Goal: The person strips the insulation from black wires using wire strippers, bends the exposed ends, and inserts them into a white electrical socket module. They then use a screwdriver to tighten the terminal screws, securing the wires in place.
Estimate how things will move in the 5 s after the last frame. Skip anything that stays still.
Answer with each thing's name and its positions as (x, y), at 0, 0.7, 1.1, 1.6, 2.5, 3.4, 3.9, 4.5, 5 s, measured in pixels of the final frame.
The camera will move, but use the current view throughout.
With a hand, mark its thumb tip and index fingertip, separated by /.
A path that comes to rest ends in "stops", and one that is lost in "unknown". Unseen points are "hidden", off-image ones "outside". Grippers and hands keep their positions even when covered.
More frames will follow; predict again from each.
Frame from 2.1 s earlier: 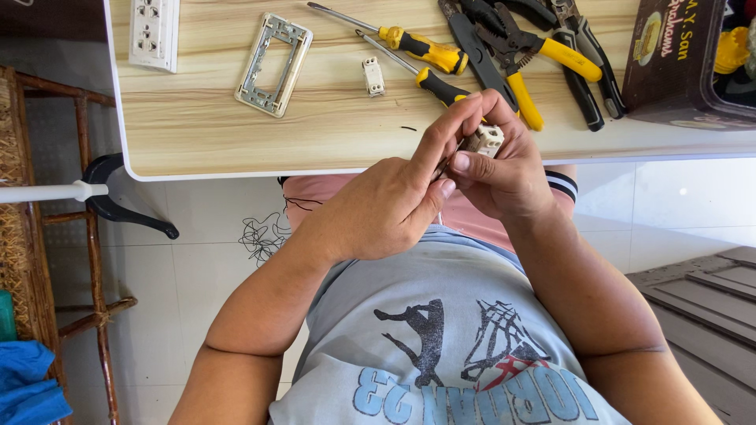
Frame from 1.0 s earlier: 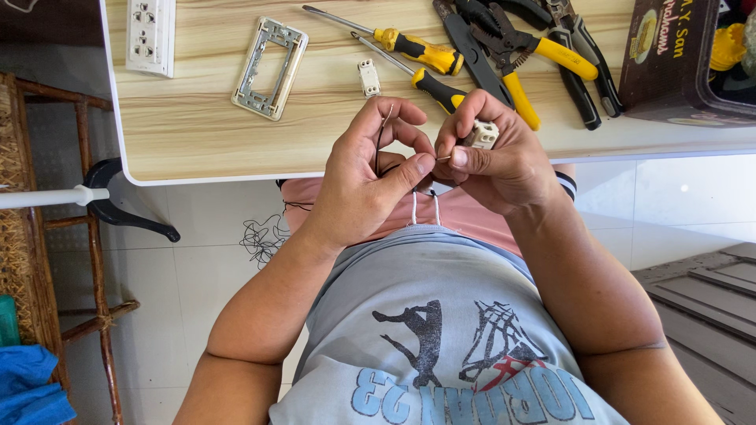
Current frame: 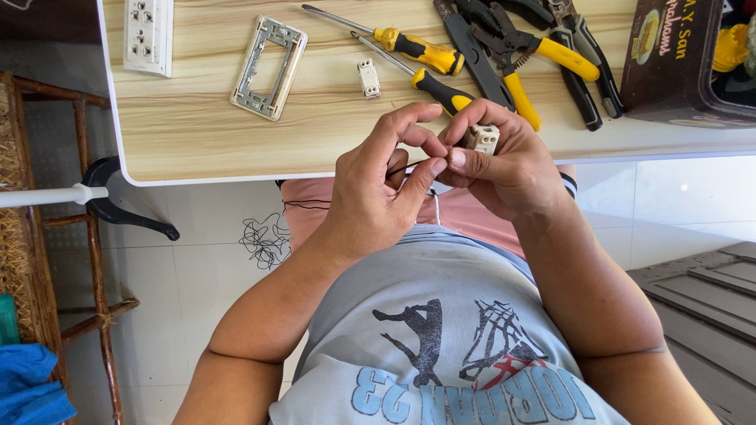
white socket module: (482, 139) (491, 164) (484, 170) (489, 156) (485, 150) (477, 152) (476, 177) (478, 164) (457, 164)
thin black wire: (403, 168) (407, 165) (401, 164) (407, 159) (311, 186) (417, 206) (398, 168) (415, 208) (407, 189)
left hand: (440, 163)/(431, 109) (430, 151)/(425, 97) (427, 150)/(422, 95) (432, 150)/(422, 92) (439, 170)/(437, 150) (442, 177)/(431, 160) (431, 162)/(427, 165) (435, 170)/(430, 162) (434, 158)/(429, 150)
right hand: (458, 154)/(459, 139) (444, 150)/(454, 139) (447, 146)/(458, 140) (448, 145)/(461, 144) (454, 153)/(456, 156) (445, 164)/(444, 168) (442, 165)/(443, 151) (450, 164)/(449, 170) (471, 183)/(446, 138)

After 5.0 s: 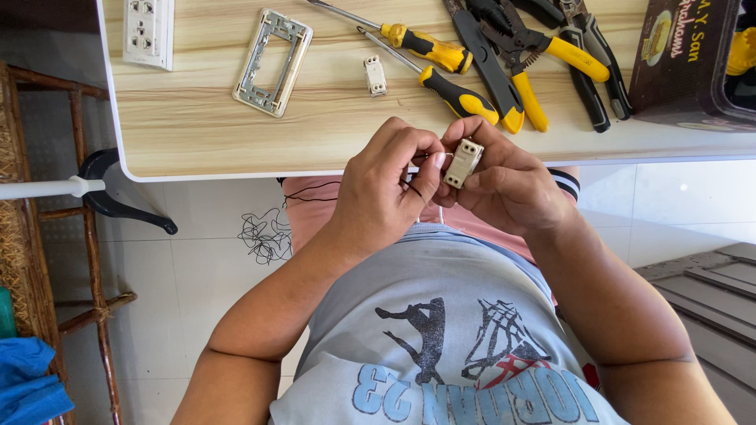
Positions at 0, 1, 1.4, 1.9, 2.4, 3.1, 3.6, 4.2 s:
thin black wire: (412, 188) (431, 201) (437, 206) (437, 208) (432, 214) (422, 192) (422, 185) (418, 197)
left hand: (441, 156)/(435, 148) (456, 166)/(449, 148) (439, 187)/(445, 145) (438, 175)/(439, 148) (449, 166)/(447, 155) (437, 169)/(440, 149) (442, 157)/(437, 153) (444, 161)/(436, 157)
right hand: (477, 183)/(452, 136) (494, 176)/(450, 134) (486, 186)/(458, 125) (466, 186)/(458, 113) (453, 182)/(471, 126) (452, 181)/(463, 136) (458, 179)/(457, 134) (454, 166)/(451, 135)

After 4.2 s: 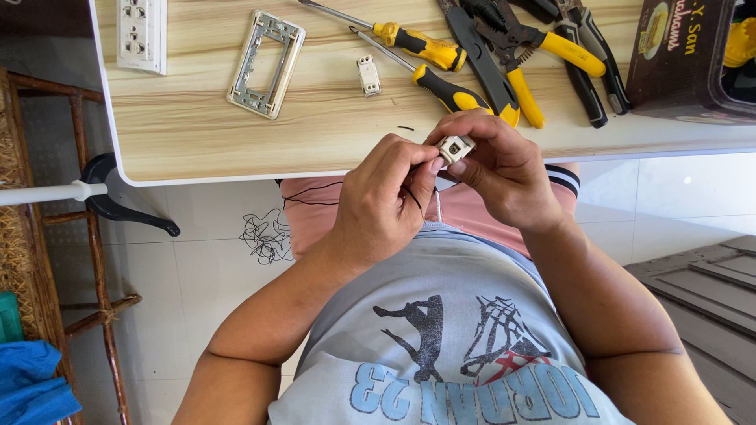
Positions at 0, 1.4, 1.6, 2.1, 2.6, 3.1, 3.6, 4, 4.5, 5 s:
white socket module: (455, 149) (449, 150) (448, 154) (445, 156) (446, 153) (420, 143) (400, 119) stops
thin black wire: (413, 197) (408, 177) (407, 177) (407, 174) (410, 177) (400, 170) (385, 138) stops
large black and yellow screwdriver: (425, 77) (425, 77) (425, 77) (425, 77) (425, 77) (428, 80) (456, 70) (520, 123) (499, 114) (477, 123)
left hand: (438, 160)/(431, 156) (440, 162)/(433, 156) (441, 156)/(433, 151) (439, 152)/(429, 150) (461, 171)/(444, 130) (436, 158)/(421, 121) (412, 132)/(397, 102) (403, 131)/(393, 100) stops
right hand: (450, 165)/(446, 134) (455, 166)/(440, 125) (458, 165)/(434, 127) (462, 163)/(431, 132) (464, 163)/(453, 104) (475, 126)/(488, 99) (496, 93)/(508, 66) (587, 125)/(606, 91) (571, 120)/(572, 88) (540, 142)/(534, 102)

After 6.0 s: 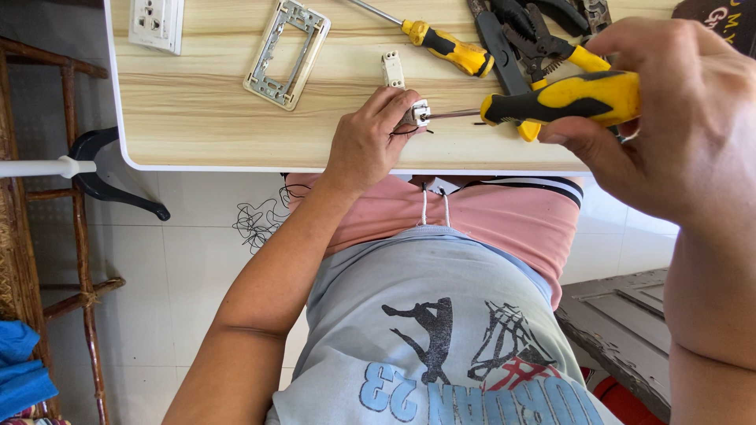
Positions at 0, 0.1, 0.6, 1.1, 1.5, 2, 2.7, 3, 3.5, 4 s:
right hand: (551, 132)/(603, 46) (558, 131)/(600, 55) (541, 141)/(596, 78) (549, 132)/(607, 67) (537, 123)/(592, 63) (537, 119)/(592, 38) (533, 123)/(590, 54) (531, 136)/(585, 76) (546, 127)/(584, 66) (545, 109)/(610, 86)

